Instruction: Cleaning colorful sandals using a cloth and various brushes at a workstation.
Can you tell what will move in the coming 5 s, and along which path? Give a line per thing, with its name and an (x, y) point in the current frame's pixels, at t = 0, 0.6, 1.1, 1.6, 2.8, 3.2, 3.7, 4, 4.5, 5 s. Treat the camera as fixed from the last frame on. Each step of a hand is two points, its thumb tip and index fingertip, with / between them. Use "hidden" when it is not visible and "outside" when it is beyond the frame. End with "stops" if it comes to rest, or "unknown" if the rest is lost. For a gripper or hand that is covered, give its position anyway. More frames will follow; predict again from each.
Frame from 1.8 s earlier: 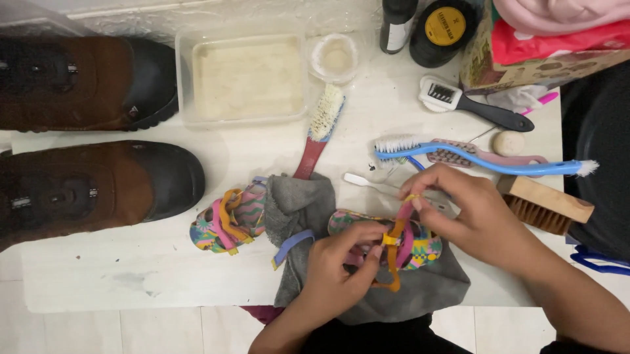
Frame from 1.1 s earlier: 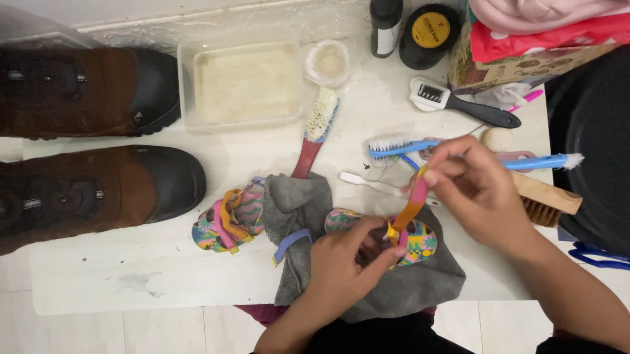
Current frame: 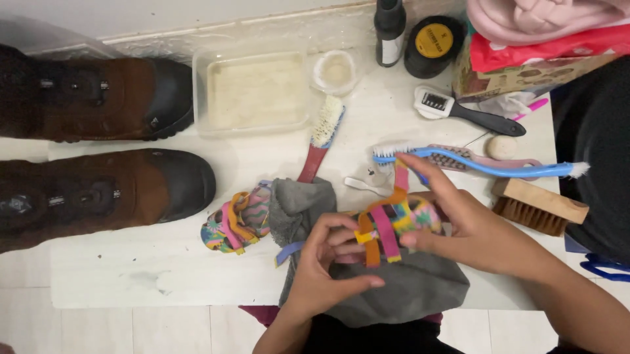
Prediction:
colorful child's sandal with pink and orange straps: (386, 226) (374, 226) (381, 255) (370, 267) (360, 270) (358, 246) (350, 239) stops
left hand: (381, 278)/(353, 232) (373, 260)/(341, 220) (363, 268)/(359, 239) (346, 263)/(340, 241) (344, 254)/(345, 264) (329, 247)/(331, 246) (321, 245)/(329, 246) (317, 246)/(324, 253) (320, 255)/(323, 257) (317, 252)/(321, 251)
right hand: (402, 235)/(394, 160) (397, 238)/(415, 144) (392, 230)/(363, 201) (409, 235)/(414, 216) (365, 255)/(361, 248) (389, 270)/(383, 251) (354, 269)/(346, 253) (347, 263)/(337, 249) stops

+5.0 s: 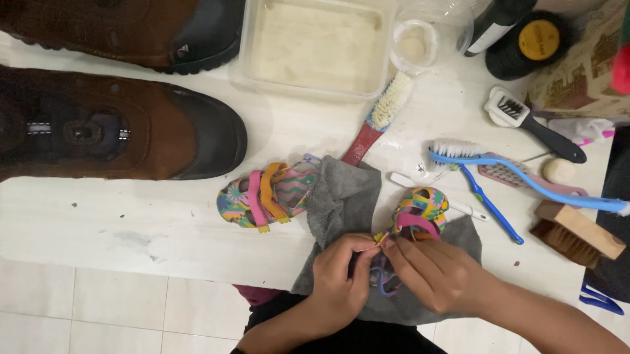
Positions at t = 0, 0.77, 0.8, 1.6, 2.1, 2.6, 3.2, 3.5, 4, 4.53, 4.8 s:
colorful child's sandal with pink and orange straps: (408, 236) (404, 229) (403, 229) (405, 226) (399, 217) (399, 215) (395, 216) (396, 220) stops
left hand: (370, 248)/(374, 247) (367, 247)/(370, 246) (368, 247)/(370, 246) (367, 254)/(376, 246) (368, 255)/(374, 249) (367, 257)/(375, 251) (361, 252)/(373, 251) (367, 246)/(373, 245) (385, 254)/(384, 249) (383, 247)/(383, 245) (382, 245)/(381, 248)
right hand: (399, 263)/(388, 245) (402, 264)/(391, 248) (401, 264)/(389, 246) (390, 265)/(385, 245) (401, 264)/(391, 250) (401, 261)/(391, 244) (400, 258)/(389, 244) (400, 261)/(387, 252) (399, 254)/(394, 243) (400, 246)/(390, 241) (393, 245)/(392, 241)

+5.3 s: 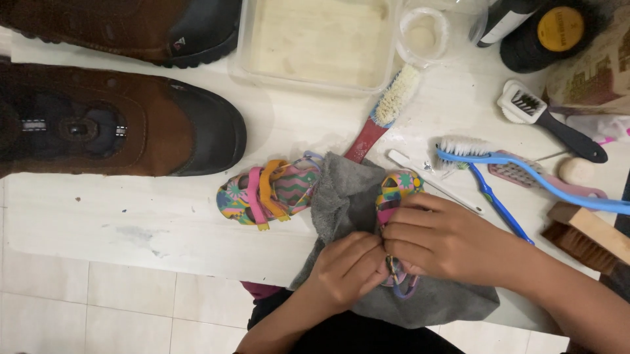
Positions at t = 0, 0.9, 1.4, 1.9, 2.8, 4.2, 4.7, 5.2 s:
colorful child's sandal with pink and orange straps: (398, 226) (402, 229) (400, 231) (398, 229) (399, 231) (368, 246) (369, 257) (365, 256)
colorful child's sandal with pink and orange straps: (268, 192) (268, 192) (268, 192) (268, 192) (268, 192) (268, 192) (281, 195) (288, 208)
left hand: (386, 254)/(384, 251) (391, 272)/(386, 262) (386, 271)/(382, 260) (383, 261)/(380, 256) (377, 254)/(379, 253) (372, 262)/(373, 264) (362, 256)/(359, 261) (358, 252)/(352, 263)
right hand: (388, 261)/(403, 254) (396, 246)/(396, 246) (393, 255)/(407, 257) (393, 278)/(384, 262) (386, 253)/(389, 262) (370, 255)/(352, 237) (277, 184)/(258, 193) (275, 203)/(280, 204)

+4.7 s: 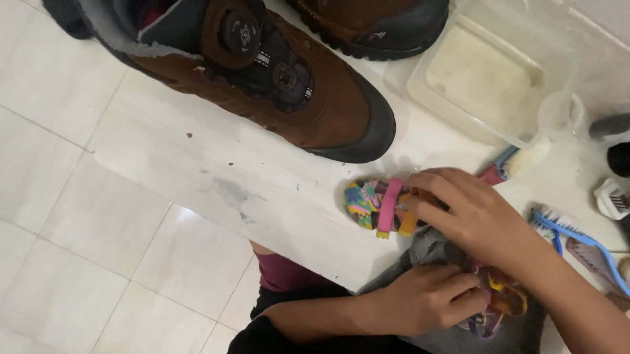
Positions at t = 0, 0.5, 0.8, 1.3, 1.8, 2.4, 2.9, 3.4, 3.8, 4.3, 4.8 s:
colorful child's sandal with pink and orange straps: (492, 293) (490, 291) (490, 292) (494, 292) (494, 291) (498, 277) (518, 280) (525, 292) (530, 296) (522, 290) (513, 290)
colorful child's sandal with pink and orange straps: (399, 206) (400, 220) (401, 223) (398, 215) (389, 209) stops
left hand: (483, 290)/(478, 294) (482, 285)/(470, 294) (482, 285)/(473, 293) (484, 287)/(476, 293) (491, 293)/(475, 294) (480, 290)/(478, 294) (497, 302)/(493, 301) (519, 332)/(507, 326) (513, 330)/(502, 315) (505, 317)/(502, 313) (504, 323)/(495, 317)
right hand: (428, 199)/(408, 201) (424, 216)/(427, 218) (430, 217)/(438, 228) (422, 214)/(397, 217) (407, 220)/(381, 205) (534, 265)/(513, 251) (518, 319)/(516, 298) (530, 306)/(524, 312) (536, 312)/(524, 314) (500, 339)/(510, 300) (495, 326)/(500, 303)

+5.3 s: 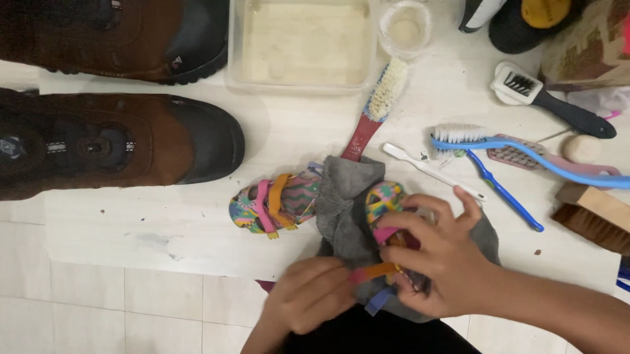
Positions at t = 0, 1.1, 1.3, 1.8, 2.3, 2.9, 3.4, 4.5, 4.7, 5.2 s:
colorful child's sandal with pink and orange straps: (397, 239) (392, 248) (393, 247) (402, 246) (409, 243) (435, 261) (449, 229) (429, 301) (434, 277) (460, 239)
left hand: (357, 293)/(347, 290) (316, 269)/(317, 268) (355, 273)/(351, 258) (370, 261)/(375, 255) (432, 329)/(418, 320) (415, 321)/(406, 285) (421, 258)/(441, 235) (440, 287)/(403, 301) (432, 261)/(431, 272) (418, 241)/(448, 210)
right hand: (399, 271)/(390, 263) (423, 254)/(426, 244) (414, 252)/(416, 247) (420, 268)/(429, 261) (430, 205)/(422, 173) (492, 241)/(474, 215) (515, 229)/(504, 198) (495, 208)/(477, 161) (501, 226)/(504, 217) (494, 300)/(488, 292)

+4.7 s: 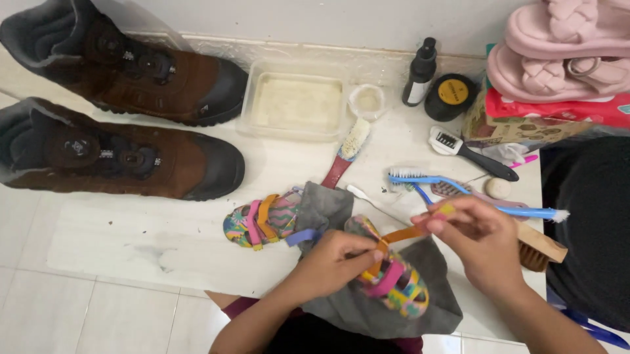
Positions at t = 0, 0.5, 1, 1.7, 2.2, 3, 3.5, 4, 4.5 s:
colorful child's sandal with pink and orange straps: (384, 267) (398, 229) (393, 221) (391, 209) (384, 209) (381, 212) (380, 212) (377, 211) (374, 209)
left hand: (382, 253)/(382, 265) (370, 235)/(395, 218) (380, 244)/(392, 216) (381, 232)/(389, 219) (384, 238)/(382, 227) (377, 239)/(376, 218) (364, 237)/(372, 212) (357, 230)/(374, 211) (356, 231)/(364, 216)
right hand: (428, 224)/(430, 218) (418, 266)/(411, 256) (411, 252)/(405, 238) (400, 242)/(399, 227) (387, 240)/(382, 229) (404, 224)/(390, 218) (409, 226)/(395, 221) (405, 214)/(393, 216) (398, 229)/(385, 225)

